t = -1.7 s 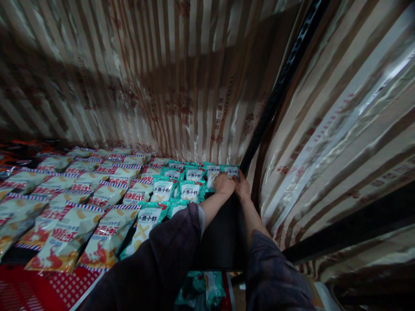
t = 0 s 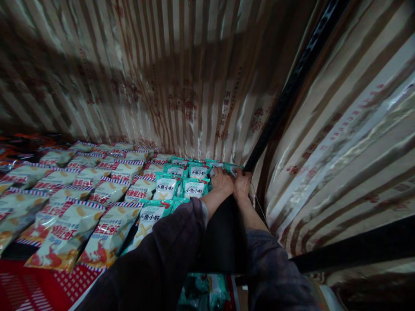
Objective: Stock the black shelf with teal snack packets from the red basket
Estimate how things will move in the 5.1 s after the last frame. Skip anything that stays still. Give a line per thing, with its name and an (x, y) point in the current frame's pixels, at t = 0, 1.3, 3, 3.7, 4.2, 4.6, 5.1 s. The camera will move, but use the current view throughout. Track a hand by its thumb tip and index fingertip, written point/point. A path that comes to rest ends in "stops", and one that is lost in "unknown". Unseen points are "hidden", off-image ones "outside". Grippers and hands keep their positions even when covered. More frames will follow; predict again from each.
teal snack packet: (233, 172) (232, 170) (236, 173) (236, 180) stops
left hand: (229, 175)/(224, 173) (228, 177)/(226, 174) (228, 183)/(226, 180) (225, 194)/(226, 192) (198, 172)/(200, 164) (184, 174)/(182, 166) (182, 181)/(181, 176)
right hand: (232, 175)/(234, 171) (230, 174)/(228, 166) (233, 180)/(234, 171) (224, 188)/(222, 178) (214, 174)/(211, 171) (209, 173)/(211, 169) (209, 174)/(212, 170)

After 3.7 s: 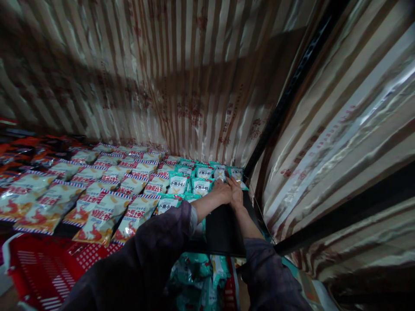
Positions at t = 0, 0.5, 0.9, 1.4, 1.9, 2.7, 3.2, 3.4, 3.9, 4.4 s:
left hand: (228, 191)/(229, 190) (205, 172)/(206, 165) (193, 173)/(190, 167) (191, 178)/(189, 175) (192, 186)/(191, 176) (198, 205)/(191, 186) (187, 210)/(183, 191) (168, 214)/(166, 193) (149, 174)/(154, 164) (155, 176)/(161, 166)
right hand: (226, 187)/(224, 178) (218, 174)/(215, 172) (214, 173)/(215, 169) (213, 174)/(216, 171) (219, 176)/(218, 172) (215, 180)/(213, 177) (226, 179)/(222, 177) (217, 169)/(215, 168) (155, 166)/(164, 165) (158, 169)/(164, 166)

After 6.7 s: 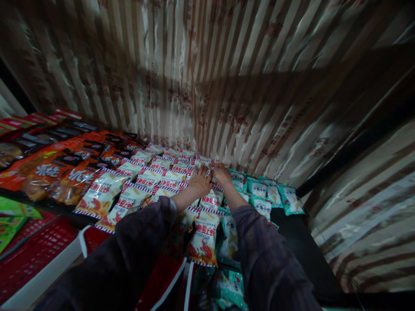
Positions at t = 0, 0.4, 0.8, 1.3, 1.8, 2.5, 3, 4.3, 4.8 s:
left hand: (212, 183)/(211, 174) (212, 183)/(210, 175) (211, 183)/(211, 174) (210, 183)/(211, 173) (213, 179)/(218, 172) (218, 168)/(220, 165) (222, 170)/(219, 167) (213, 258)/(215, 233) (202, 261)/(197, 234)
right hand: (217, 162)/(216, 165) (216, 165)/(214, 164) (217, 164)/(214, 168) (228, 156)/(223, 165) (242, 172)/(237, 179) (246, 184)/(236, 185) (247, 184)/(236, 184) (232, 246)/(235, 226) (231, 249)/(241, 231)

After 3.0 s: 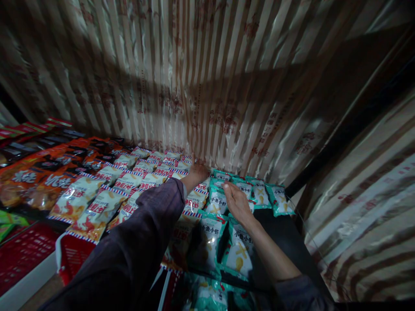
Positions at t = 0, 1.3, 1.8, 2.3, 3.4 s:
left hand: (208, 172)/(206, 169) (188, 265)/(191, 238) (174, 269)/(170, 239) (176, 257)/(169, 231) (179, 257)/(176, 233)
right hand: (225, 185)/(218, 186) (207, 251)/(212, 230) (208, 255)/(219, 234) (207, 250)/(219, 231) (210, 251)/(218, 231)

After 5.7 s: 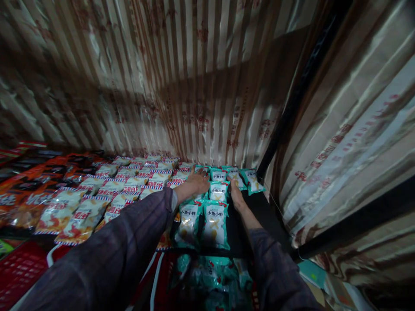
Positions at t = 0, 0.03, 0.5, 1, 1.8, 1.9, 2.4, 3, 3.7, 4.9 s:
left hand: (207, 183)/(209, 180) (207, 183)/(209, 181) (204, 182)/(205, 185) (207, 179)/(206, 177) (197, 256)/(199, 232) (196, 255)/(198, 231) (198, 250)/(201, 226) (200, 250)/(199, 226) (181, 246)/(177, 224) (191, 248)/(189, 224)
right hand: (234, 178)/(225, 176) (234, 178)/(225, 176) (230, 178)/(223, 177) (236, 178)/(230, 174) (208, 233)/(213, 214) (206, 234)/(211, 216) (213, 231)/(215, 213) (210, 228)/(217, 209) (209, 228)/(221, 208) (210, 227)/(223, 208)

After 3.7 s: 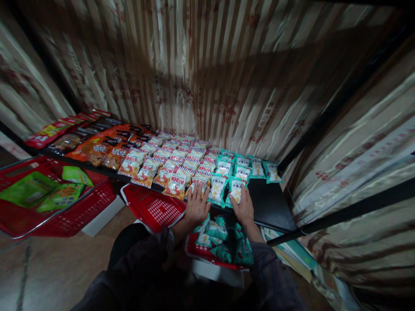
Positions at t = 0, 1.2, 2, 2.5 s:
left hand: (209, 202)/(208, 188) (216, 205)/(217, 189) (217, 206)/(219, 191) (217, 236)/(223, 232)
right hand: (231, 196)/(242, 185) (232, 195)/(244, 185) (232, 195)/(243, 185) (237, 220)/(234, 207)

